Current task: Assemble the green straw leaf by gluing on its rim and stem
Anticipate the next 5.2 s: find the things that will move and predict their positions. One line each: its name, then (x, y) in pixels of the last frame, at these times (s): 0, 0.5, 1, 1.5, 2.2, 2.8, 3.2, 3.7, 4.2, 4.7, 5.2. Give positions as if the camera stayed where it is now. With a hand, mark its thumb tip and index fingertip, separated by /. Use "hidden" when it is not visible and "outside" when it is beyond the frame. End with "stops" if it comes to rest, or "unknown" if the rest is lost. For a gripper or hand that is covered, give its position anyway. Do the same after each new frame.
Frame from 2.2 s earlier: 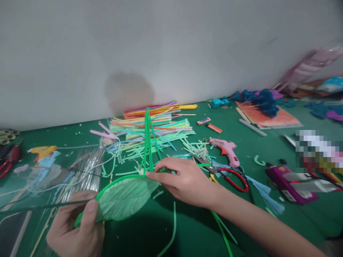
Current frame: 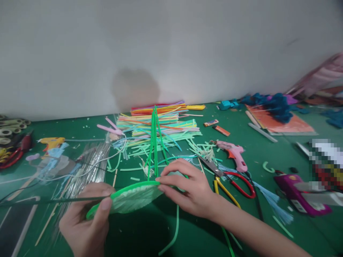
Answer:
light green leaf with wire stem: (133, 198) (131, 197) (130, 194) (138, 190) (140, 191) (140, 191) (142, 190) (138, 189) (149, 183) (151, 184) (146, 186)
dark green pipe cleaner rim: (150, 183) (152, 184) (154, 186) (166, 185) (169, 198) (167, 187) (167, 182) (161, 180) (167, 173) (169, 174) (164, 175)
right hand: (162, 186)/(157, 183) (163, 187)/(158, 184) (166, 189)/(160, 186) (186, 187)/(180, 185) (198, 200)/(187, 202) (185, 187)/(180, 186) (181, 183)/(177, 181) (172, 182)/(168, 180) (177, 173)/(173, 173) (178, 177)/(175, 176) (173, 178)/(170, 176)

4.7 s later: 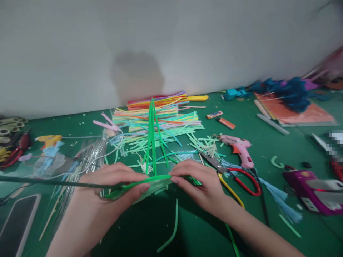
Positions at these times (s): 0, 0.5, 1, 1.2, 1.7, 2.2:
dark green pipe cleaner rim: (163, 177) (158, 177) (159, 170) stops
left hand: (148, 184)/(149, 182) (140, 184)/(139, 181) (139, 179)/(133, 167) (138, 177)/(132, 169) (137, 181)/(127, 176) (134, 185)/(124, 174)

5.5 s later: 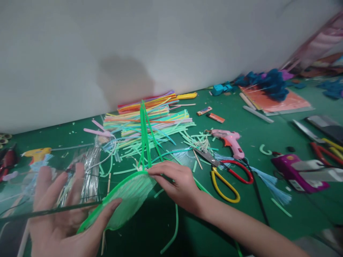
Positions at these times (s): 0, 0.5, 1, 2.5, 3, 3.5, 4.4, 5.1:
light green leaf with wire stem: (126, 200) (126, 200) (136, 199) (118, 199) (112, 167) (113, 163) (116, 157) (118, 157)
dark green pipe cleaner rim: (142, 173) (140, 174) (153, 207) (136, 234) (135, 203) (142, 197) (143, 189) (146, 187)
right hand: (152, 175)/(147, 175) (148, 184)/(143, 175) (174, 186)/(157, 185) (151, 227)/(131, 224) (168, 219)/(182, 238) (134, 202)/(140, 209) (137, 195)/(144, 198) (138, 197)/(149, 192)

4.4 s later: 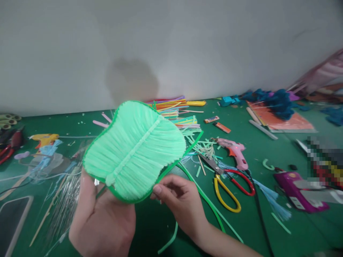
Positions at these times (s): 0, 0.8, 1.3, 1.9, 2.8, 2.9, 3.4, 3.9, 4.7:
light green leaf with wire stem: (134, 148) (136, 149) (141, 150) (146, 151) (145, 151) (145, 152) (149, 150) (151, 152) (155, 150)
dark green pipe cleaner rim: (158, 182) (160, 181) (163, 180) (170, 186) (170, 180) (170, 180) (174, 175) (180, 176) (185, 176)
right hand: (150, 187)/(155, 192) (151, 189)/(161, 186) (177, 175)/(171, 183) (169, 181)/(169, 199) (165, 178)/(163, 191) (164, 178)/(164, 189) (168, 172)/(167, 183) (176, 171)/(172, 178) (177, 175)/(175, 182)

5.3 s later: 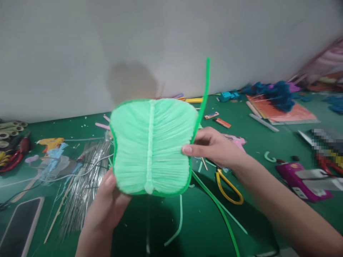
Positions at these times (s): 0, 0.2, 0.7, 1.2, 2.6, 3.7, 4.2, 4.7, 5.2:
light green leaf with wire stem: (152, 146) (144, 142) (147, 145) (141, 144) (126, 139) (123, 140) (129, 140) (133, 139) (150, 146)
dark green pipe cleaner rim: (192, 144) (183, 142) (192, 143) (192, 142) (187, 139) (188, 137) (191, 137) (188, 137) (186, 145)
left hand: (117, 165)/(129, 154) (137, 158)/(133, 146) (144, 163)/(147, 154) (148, 164)/(139, 150) (150, 168)/(141, 166) (149, 170)/(139, 164) (150, 170)/(140, 161) (155, 164)/(139, 148) (153, 155)/(145, 143)
right hand: (184, 147)/(180, 153) (200, 120)/(183, 127) (181, 185)/(174, 178) (185, 183)/(176, 175) (169, 181)/(178, 177) (169, 184)/(176, 169) (170, 180)/(177, 167) (168, 172)/(173, 165) (168, 163)/(170, 163)

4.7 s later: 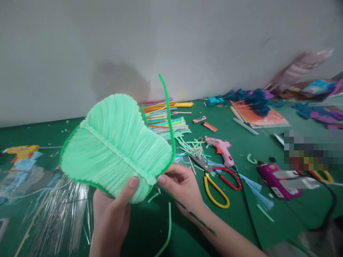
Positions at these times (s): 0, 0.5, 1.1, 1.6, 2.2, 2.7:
light green leaf with wire stem: (115, 148) (134, 155) (126, 154) (118, 152) (135, 164) (131, 165)
dark green pipe cleaner rim: (174, 145) (172, 153) (172, 150) (175, 151) (180, 159) (180, 162)
left hand: (139, 175)/(124, 157) (137, 165)/(130, 151) (134, 168)/(121, 152) (136, 176)/(118, 155) (139, 176)/(126, 156) (140, 175)/(128, 155)
right hand: (151, 185)/(158, 175) (153, 173)/(156, 173) (155, 182)/(157, 176) (165, 185)/(168, 187) (166, 187)/(163, 187) (168, 193)/(163, 193)

